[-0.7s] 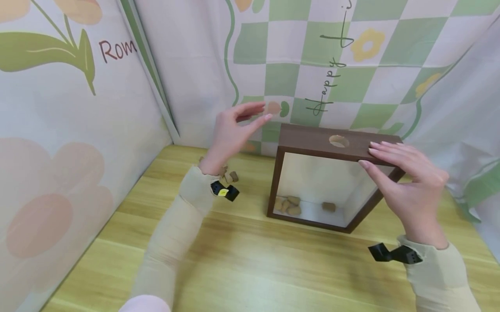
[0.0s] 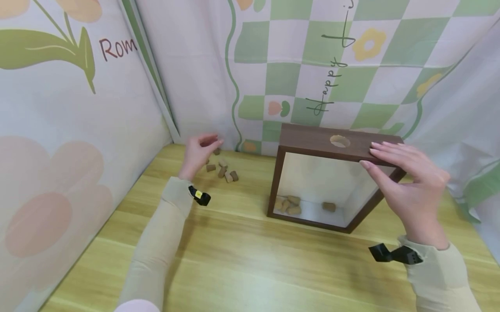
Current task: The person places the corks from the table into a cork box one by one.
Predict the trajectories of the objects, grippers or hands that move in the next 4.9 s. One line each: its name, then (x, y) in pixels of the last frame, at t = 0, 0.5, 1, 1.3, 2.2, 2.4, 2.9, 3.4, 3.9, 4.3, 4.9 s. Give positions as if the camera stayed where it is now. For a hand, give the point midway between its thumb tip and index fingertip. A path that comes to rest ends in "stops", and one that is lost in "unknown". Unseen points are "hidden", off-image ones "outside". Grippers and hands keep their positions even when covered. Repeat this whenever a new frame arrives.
brown cork: (211, 168) (211, 168) (210, 168) (211, 167) (208, 165) (206, 162) (204, 151) (226, 132) (249, 127) (263, 120) (304, 119)
left hand: (231, 139) (220, 159) (220, 166) (220, 167) (218, 165) (216, 163) (217, 150) (233, 133) (256, 126) (270, 119) (309, 118)

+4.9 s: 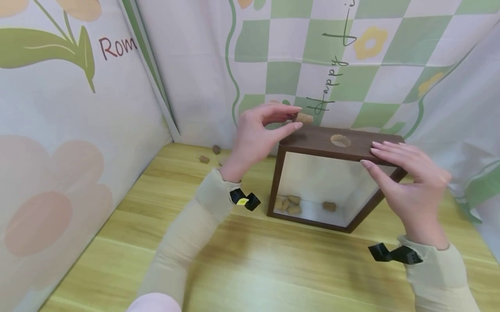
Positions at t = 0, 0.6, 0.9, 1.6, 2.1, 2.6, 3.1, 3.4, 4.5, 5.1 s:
brown cork: (305, 119) (335, 124) (341, 130) (311, 212) stops
left hand: (309, 118) (340, 122) (350, 125) (317, 114) (264, 119) (239, 139) (232, 162) (232, 169) (231, 170) (228, 165)

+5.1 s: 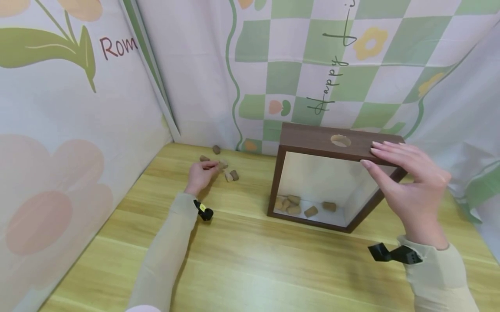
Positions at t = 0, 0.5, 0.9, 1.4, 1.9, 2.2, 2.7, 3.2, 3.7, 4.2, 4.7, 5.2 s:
brown cork: (220, 166) (217, 156) (223, 148) (241, 135) (265, 119) (281, 114) (321, 118) (343, 134) (320, 205) stops
left hand: (229, 165) (226, 155) (232, 148) (249, 136) (271, 120) (288, 115) (329, 116) (353, 127) (338, 112) (284, 109) (256, 128) (240, 152)

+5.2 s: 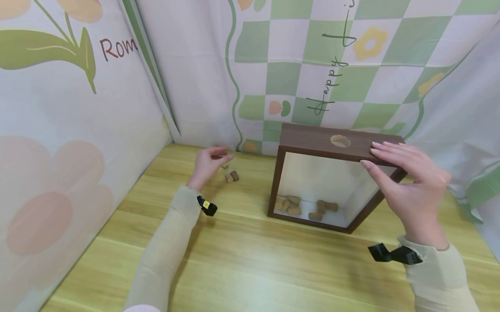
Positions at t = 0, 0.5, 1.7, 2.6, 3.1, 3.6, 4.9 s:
pale tan cork: (229, 177) (229, 177) (228, 178) (229, 178) (228, 171) (233, 154) (286, 120)
left hand: (240, 153) (235, 169) (239, 174) (240, 176) (238, 168) (245, 153) (293, 121)

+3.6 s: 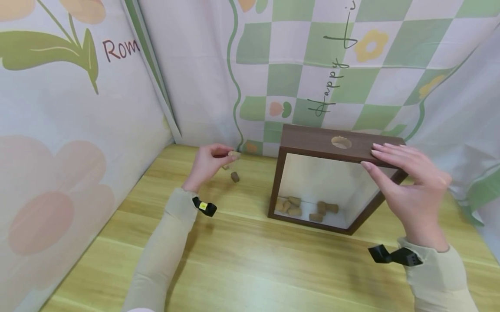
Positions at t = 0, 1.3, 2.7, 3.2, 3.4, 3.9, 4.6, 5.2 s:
pale tan cork: (234, 155) (287, 121) (341, 133) (291, 206) stops
left hand: (246, 154) (294, 123) (352, 129) (347, 121) (328, 112) (267, 116) (245, 155) (246, 171)

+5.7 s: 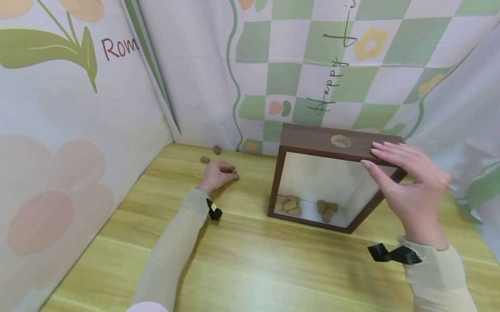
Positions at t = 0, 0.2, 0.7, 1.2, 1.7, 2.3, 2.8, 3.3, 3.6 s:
dark brown cork: (235, 176) (236, 176) (236, 174) (239, 150) (256, 122) (312, 118) (343, 124) (305, 202) (305, 202)
left hand: (246, 172) (247, 173) (248, 172) (251, 149) (265, 122) (320, 116) (353, 122) (355, 123) unknown

